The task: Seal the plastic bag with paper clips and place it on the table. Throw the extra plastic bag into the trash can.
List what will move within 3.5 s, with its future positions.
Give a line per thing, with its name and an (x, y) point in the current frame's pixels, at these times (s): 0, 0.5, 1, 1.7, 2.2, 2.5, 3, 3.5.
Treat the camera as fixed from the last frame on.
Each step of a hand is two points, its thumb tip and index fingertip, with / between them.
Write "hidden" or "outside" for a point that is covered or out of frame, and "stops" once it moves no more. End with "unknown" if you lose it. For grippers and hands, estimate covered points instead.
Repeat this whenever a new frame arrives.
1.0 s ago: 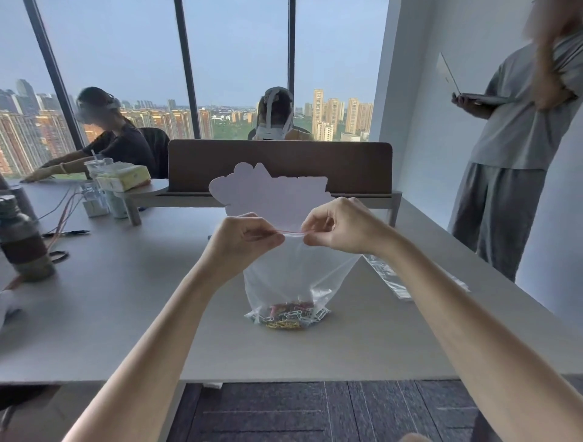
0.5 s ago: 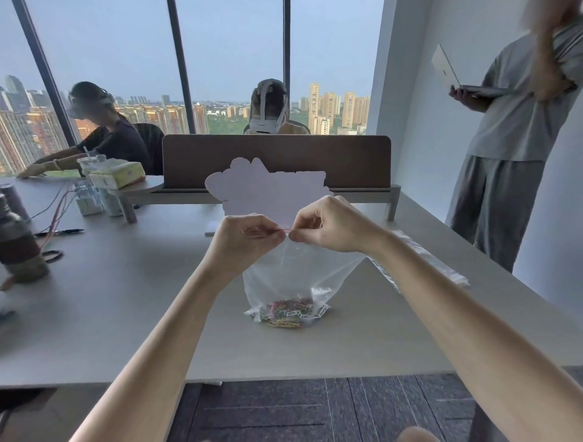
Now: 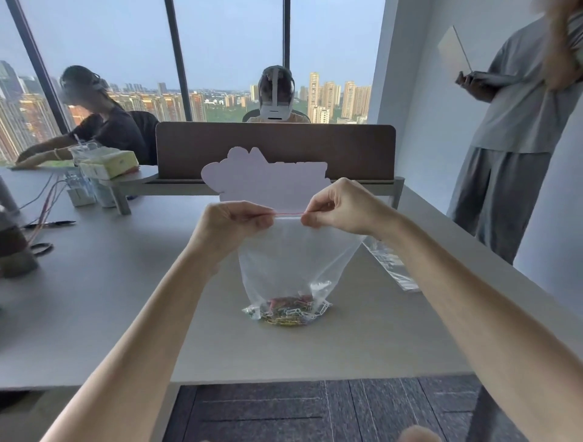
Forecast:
clear zip bag with paper clips: (289, 270) (275, 223) (268, 226) (268, 226) (268, 226) hidden hidden hidden
empty clear zip bag: (397, 264) (397, 264) (397, 264) (399, 256) (444, 276) (554, 333) outside outside
left hand: (273, 221)/(273, 210) (255, 158)/(249, 148) (245, 171)/(243, 155) (379, 244)/(379, 249) (417, 257)/(413, 260) (518, 297)/(495, 277) outside outside
right hand: (302, 220)/(304, 223) (299, 162)/(301, 160) (307, 178)/(306, 165) (422, 248)/(428, 249) (458, 261)/(462, 262) outside outside outside

